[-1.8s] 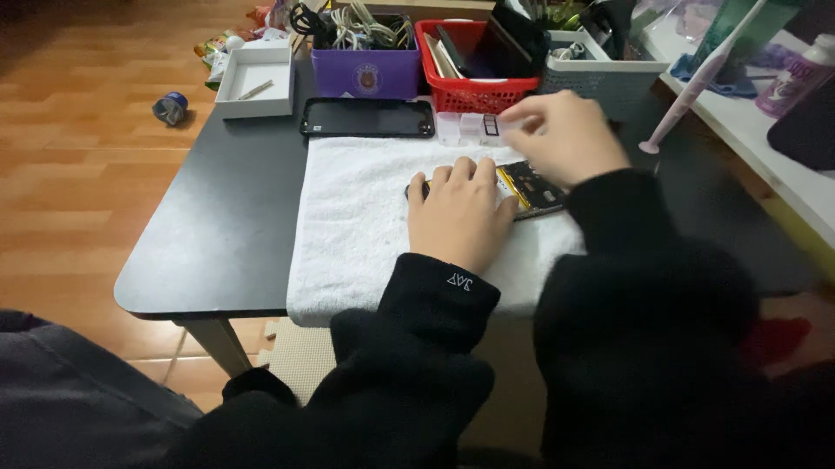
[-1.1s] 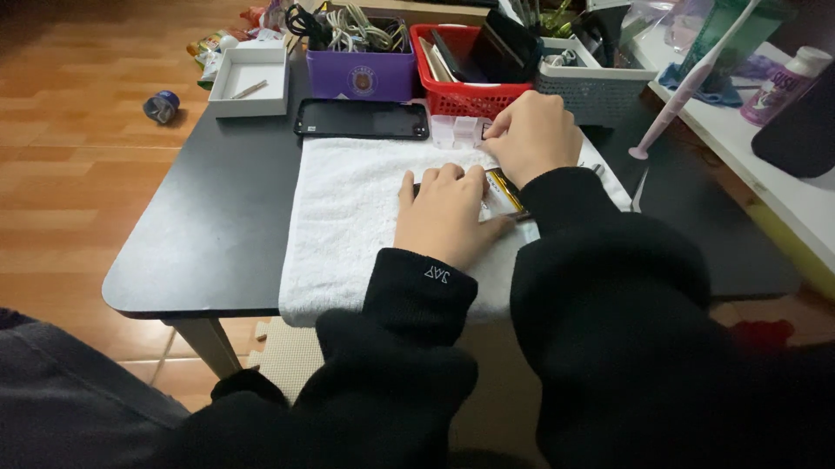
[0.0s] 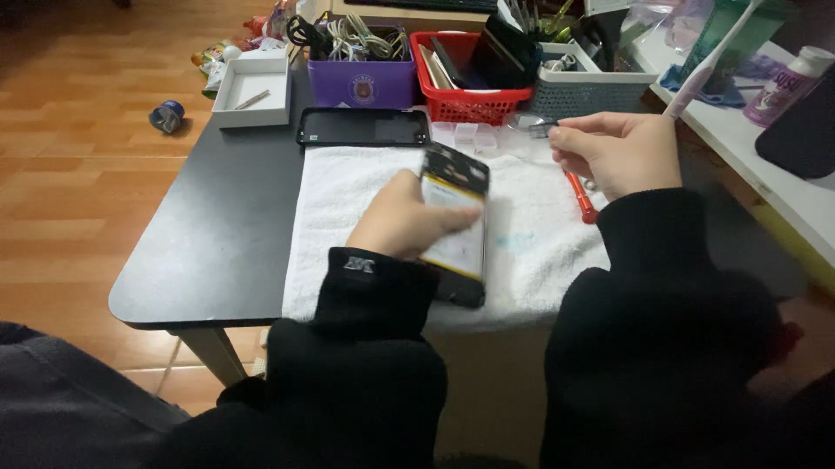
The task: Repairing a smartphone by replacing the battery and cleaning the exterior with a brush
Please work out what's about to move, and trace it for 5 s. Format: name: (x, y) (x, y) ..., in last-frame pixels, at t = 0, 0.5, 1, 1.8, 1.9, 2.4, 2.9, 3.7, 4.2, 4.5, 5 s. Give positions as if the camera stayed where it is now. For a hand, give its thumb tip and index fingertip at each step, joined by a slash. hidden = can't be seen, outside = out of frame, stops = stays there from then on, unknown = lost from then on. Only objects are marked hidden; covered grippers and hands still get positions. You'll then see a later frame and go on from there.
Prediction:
smartphone body with battery: (454, 227) (466, 184) (456, 177) (466, 187) (469, 189) (467, 190) (472, 193) (466, 184) (445, 169) (374, 169) (367, 163)
dark phone back cover: (364, 128) (364, 128) (364, 128) (364, 128) (364, 128) (364, 128) (364, 128) (364, 128) (364, 128) (364, 128) (409, 101)
small SIM card tray: (541, 128) (528, 121) (525, 104) (518, 115) (515, 117) (510, 121) (509, 125) hidden hidden hidden hidden
left hand: (474, 218)/(446, 198) (485, 159)/(474, 162) (460, 144)/(475, 143) (485, 167)/(467, 145) (488, 171)/(468, 144) (486, 171)/(463, 150) (499, 174)/(469, 154) (484, 163)/(450, 139) (451, 141)/(428, 129) (357, 127)/(369, 136) (339, 128)/(351, 136)
right hand: (550, 135)/(552, 128) (541, 121)/(551, 110) (542, 109)/(544, 93) (534, 112)/(536, 101) (526, 113)/(533, 105) (521, 120)/(524, 106) (510, 125)/(521, 109) (500, 136)/(482, 106) (513, 111)/(500, 99) (417, 148)/(411, 125) (409, 144)/(412, 141)

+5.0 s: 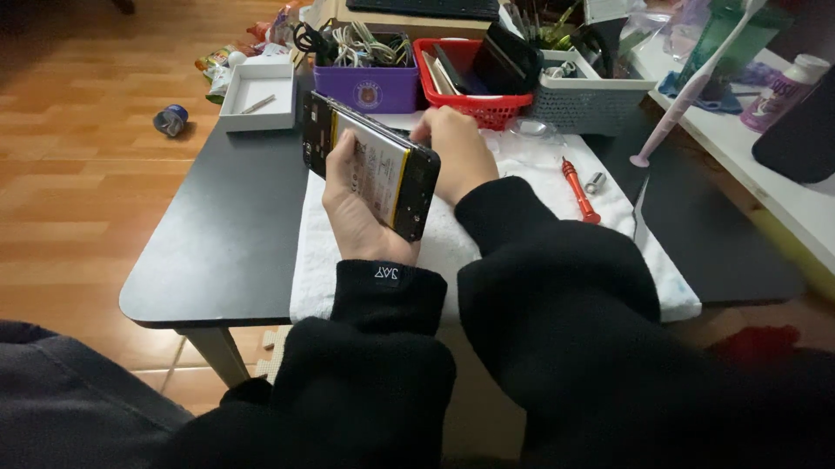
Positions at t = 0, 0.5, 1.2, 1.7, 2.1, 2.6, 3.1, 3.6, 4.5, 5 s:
smartphone body with battery: (372, 165) (368, 165) (416, 172) (455, 158) (461, 172) (489, 203) (494, 205) (489, 196) (489, 197) (395, 157)
dark phone back cover: (415, 107) (470, 75) (520, 81) (508, 206) (503, 202) (494, 208) (494, 205) (490, 194) (489, 198) (396, 159)
left hand: (344, 131)/(356, 139) (341, 135)/(349, 125) (416, 153)/(387, 139) (463, 169)/(460, 130) (472, 171)/(480, 175) (494, 166)/(502, 165) (508, 172)/(497, 161) (492, 163)/(486, 153) (498, 168)/(484, 150) (391, 130)/(358, 133)
right hand: (411, 147)/(414, 144) (538, 77)/(547, 110) (632, 45)/(638, 68) (528, 109)/(533, 95) (501, 116)/(530, 91) (498, 116)/(516, 117) (510, 114)/(509, 133) (517, 105)/(507, 131) (516, 110)/(516, 132) (456, 160)/(460, 180)

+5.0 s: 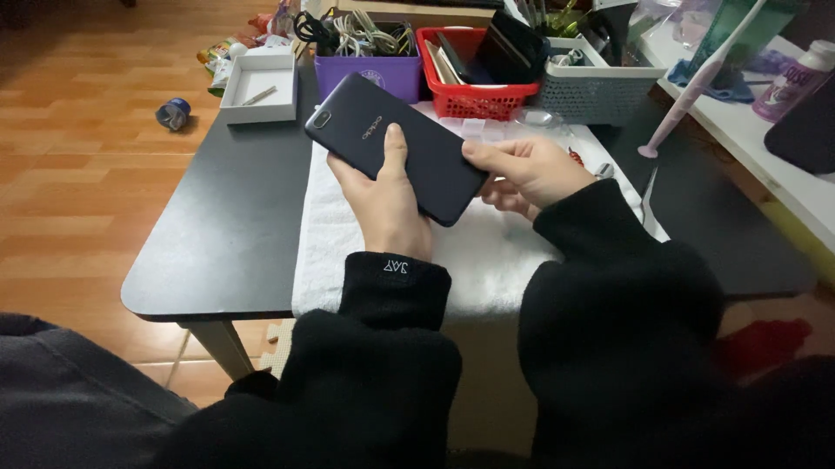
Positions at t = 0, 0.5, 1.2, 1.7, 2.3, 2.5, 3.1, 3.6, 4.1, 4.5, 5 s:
smartphone body with battery: (398, 149) (398, 146) (432, 114) (439, 104) (509, 143) (519, 144) (521, 138) (470, 186) (471, 195) (478, 197) (477, 180)
dark phone back cover: (398, 149) (398, 146) (432, 113) (439, 103) (509, 143) (519, 144) (521, 138) (470, 186) (471, 195) (478, 197) (477, 180)
left hand: (395, 121)/(361, 124) (402, 123)/(363, 127) (474, 142)/(457, 150) (473, 135)/(462, 142) (510, 165)/(501, 182) (520, 166)/(511, 180) (520, 163)/(524, 177) (445, 116)/(452, 176) (467, 125)/(462, 178) (481, 130)/(469, 178) (452, 113)/(467, 146)
right hand: (460, 151)/(465, 172) (467, 148)/(468, 164) (490, 125)/(490, 142) (500, 120)/(503, 136) (514, 104)/(528, 121) (534, 90)/(557, 127) (563, 81)/(563, 139) (485, 107)/(491, 161) (499, 100)/(492, 143) (505, 97)/(498, 151) (497, 71)/(523, 140)

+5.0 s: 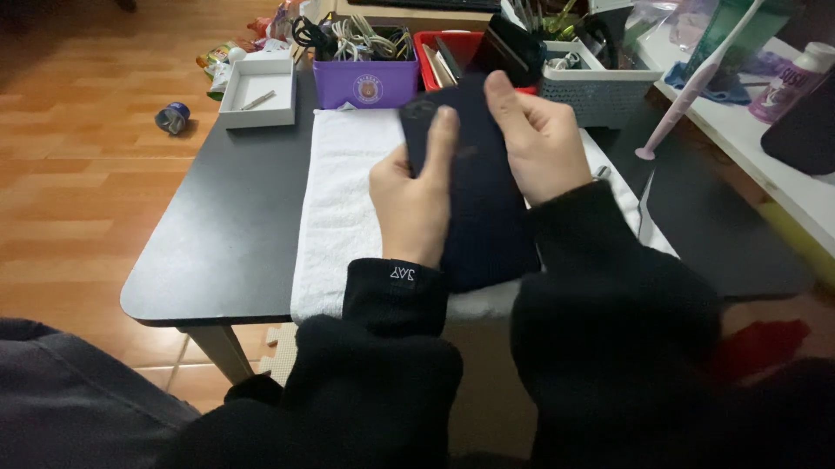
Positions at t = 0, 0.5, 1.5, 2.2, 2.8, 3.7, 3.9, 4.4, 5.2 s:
smartphone body with battery: (474, 184) (430, 168) (476, 183) (488, 213) (485, 218) (488, 210) (486, 205) (480, 218) (483, 221)
dark phone back cover: (474, 184) (430, 175) (476, 183) (488, 213) (485, 218) (488, 210) (486, 205) (480, 218) (483, 221)
left hand: (449, 117)/(464, 149) (372, 107)/(432, 108) (437, 105)/(470, 141) (487, 138)/(488, 175) (483, 145)/(481, 182) (473, 136)/(475, 182) (437, 128)/(457, 163) (447, 137)/(475, 166) (461, 141)/(484, 164)
right hand: (493, 76)/(519, 143) (413, 140)/(421, 127) (503, 89)/(493, 105) (534, 138)/(530, 154) (528, 148)/(521, 155) (532, 136)/(526, 143) (517, 133)/(509, 125) (516, 152)/(518, 138) (530, 157)/(532, 147)

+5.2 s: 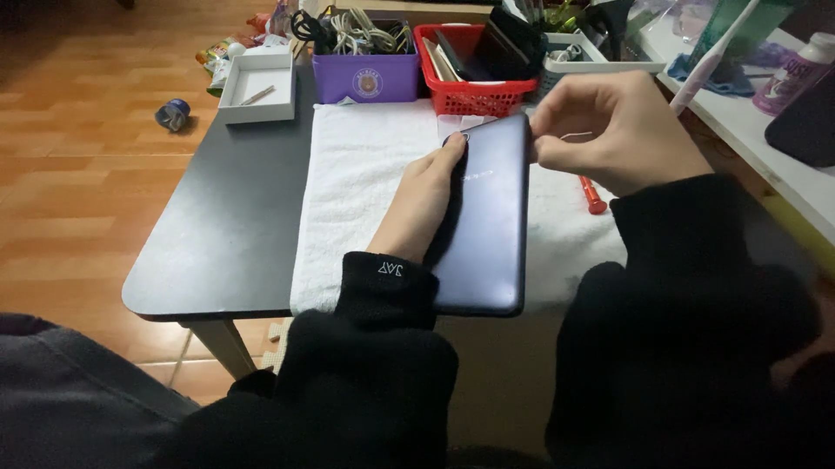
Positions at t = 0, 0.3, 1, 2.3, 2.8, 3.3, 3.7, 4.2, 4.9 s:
smartphone body with battery: (484, 216) (481, 216) (487, 223) (489, 223) (485, 214) (488, 213) (473, 199) (479, 203) (473, 195)
dark phone back cover: (484, 216) (481, 216) (487, 223) (489, 223) (485, 214) (488, 213) (473, 199) (479, 203) (473, 195)
left hand: (462, 135)/(485, 158) (457, 134)/(475, 164) (466, 136)/(483, 164) (465, 134)/(477, 165) (452, 132)/(460, 168) (449, 131)/(460, 157) (420, 125)/(433, 150) (434, 114)/(442, 146) (416, 116)/(426, 144)
right hand: (531, 151)/(533, 141) (526, 151)/(526, 134) (535, 167)/(537, 149) (541, 164)/(537, 146) (529, 131)/(517, 149) (525, 129)/(531, 158) (615, 84)/(623, 101) (509, 109)/(499, 121) (463, 112)/(476, 144)

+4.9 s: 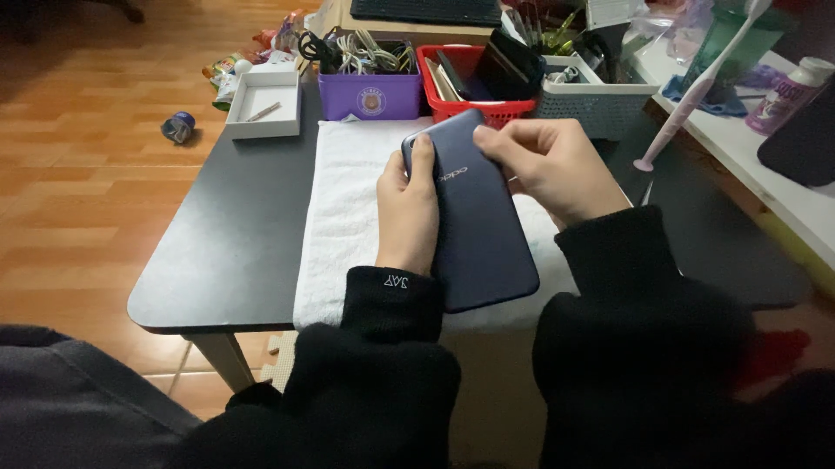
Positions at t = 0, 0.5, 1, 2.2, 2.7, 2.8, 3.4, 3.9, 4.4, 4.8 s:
smartphone body with battery: (474, 211) (462, 206) (467, 208) (491, 249) (482, 221) (480, 218) (427, 163) (439, 153) (436, 151) (432, 150)
dark phone back cover: (474, 211) (458, 206) (463, 208) (491, 249) (482, 221) (480, 218) (427, 163) (439, 148) (436, 148) (432, 148)
small SIM card tray: hidden hidden (504, 104) (559, 177) (527, 137) hidden hidden hidden hidden hidden
left hand: (419, 134)/(427, 160) (423, 129)/(454, 150) (430, 127)/(462, 156) (480, 156)/(490, 179) (450, 138)/(472, 149) (446, 139)/(470, 140) (393, 141)/(375, 155) (432, 131)/(404, 134) (426, 144)/(406, 139) (426, 147)/(403, 138)
right hand: (464, 132)/(477, 162) (540, 90)/(512, 84) (527, 100)/(530, 101) (579, 176)/(563, 178) (526, 121)/(517, 130) (512, 124)/(499, 138) (482, 137)/(480, 180) (497, 134)/(526, 178) (493, 137)/(522, 182) (488, 133)/(519, 175)

